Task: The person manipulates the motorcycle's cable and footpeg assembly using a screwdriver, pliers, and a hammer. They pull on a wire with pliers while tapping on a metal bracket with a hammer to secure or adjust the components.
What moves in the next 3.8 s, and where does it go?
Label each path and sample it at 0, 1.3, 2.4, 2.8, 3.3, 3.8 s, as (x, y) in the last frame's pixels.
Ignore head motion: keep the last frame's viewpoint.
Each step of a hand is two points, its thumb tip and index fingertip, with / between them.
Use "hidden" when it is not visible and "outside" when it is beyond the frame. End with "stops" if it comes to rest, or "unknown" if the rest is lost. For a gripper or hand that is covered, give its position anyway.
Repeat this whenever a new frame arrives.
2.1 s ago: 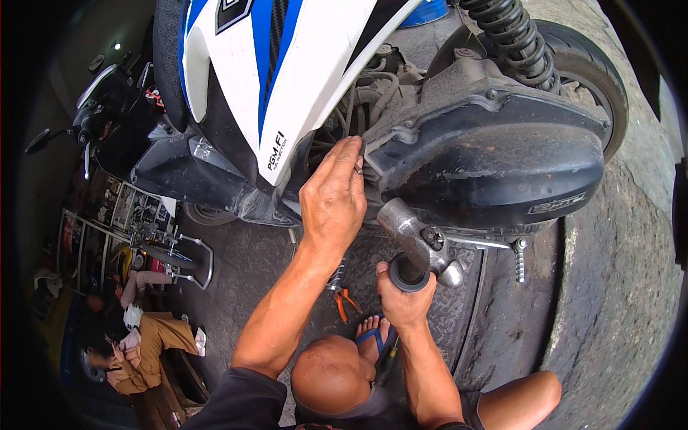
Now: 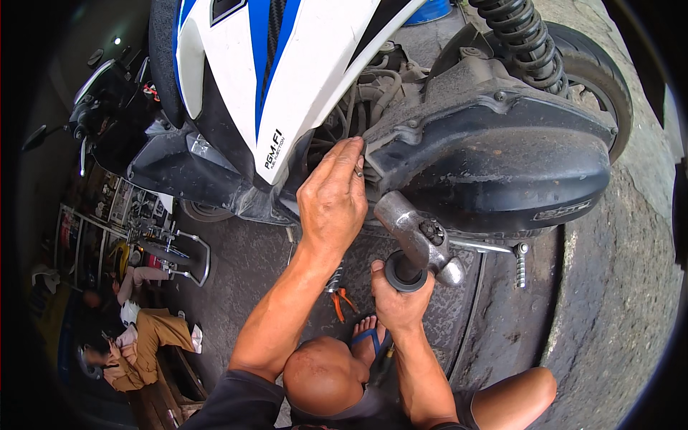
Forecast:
ball-peen hammer: (418, 242) (404, 230) (406, 251) (396, 258) (400, 286) (441, 310)
thin metal screwdriver rod: (358, 169) (353, 167) (342, 187) (331, 206) (343, 195) (352, 182)
left hand: (357, 158)/(358, 140) (352, 163)/(355, 139) (354, 166)/(352, 147) (341, 181)/(336, 154) (353, 179)/(356, 158) (359, 171)/(358, 148)
right hand: (378, 260)/(379, 276) (372, 253)/(379, 256) (369, 273)/(377, 280) (368, 281)/(375, 282) (379, 303)/(385, 300) (424, 334)/(443, 322)

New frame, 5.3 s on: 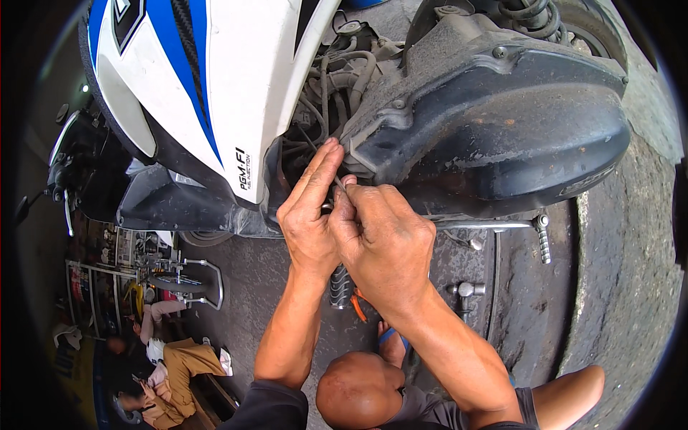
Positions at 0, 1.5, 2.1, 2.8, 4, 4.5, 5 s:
ball-peen hammer: (466, 293) (466, 293) (466, 293) (433, 286) (407, 280) (407, 276) (408, 271)
left hand: (351, 181)/(339, 148) (342, 177)/(338, 157) (329, 178)/(330, 156) (335, 172)/(333, 155) stops
right hand: (346, 200)/(352, 194) (346, 198)/(355, 194) (398, 240)/(409, 230) (404, 305)/(419, 288) (371, 290)/(389, 290) (372, 290)/(386, 286) (375, 287)/(385, 276)

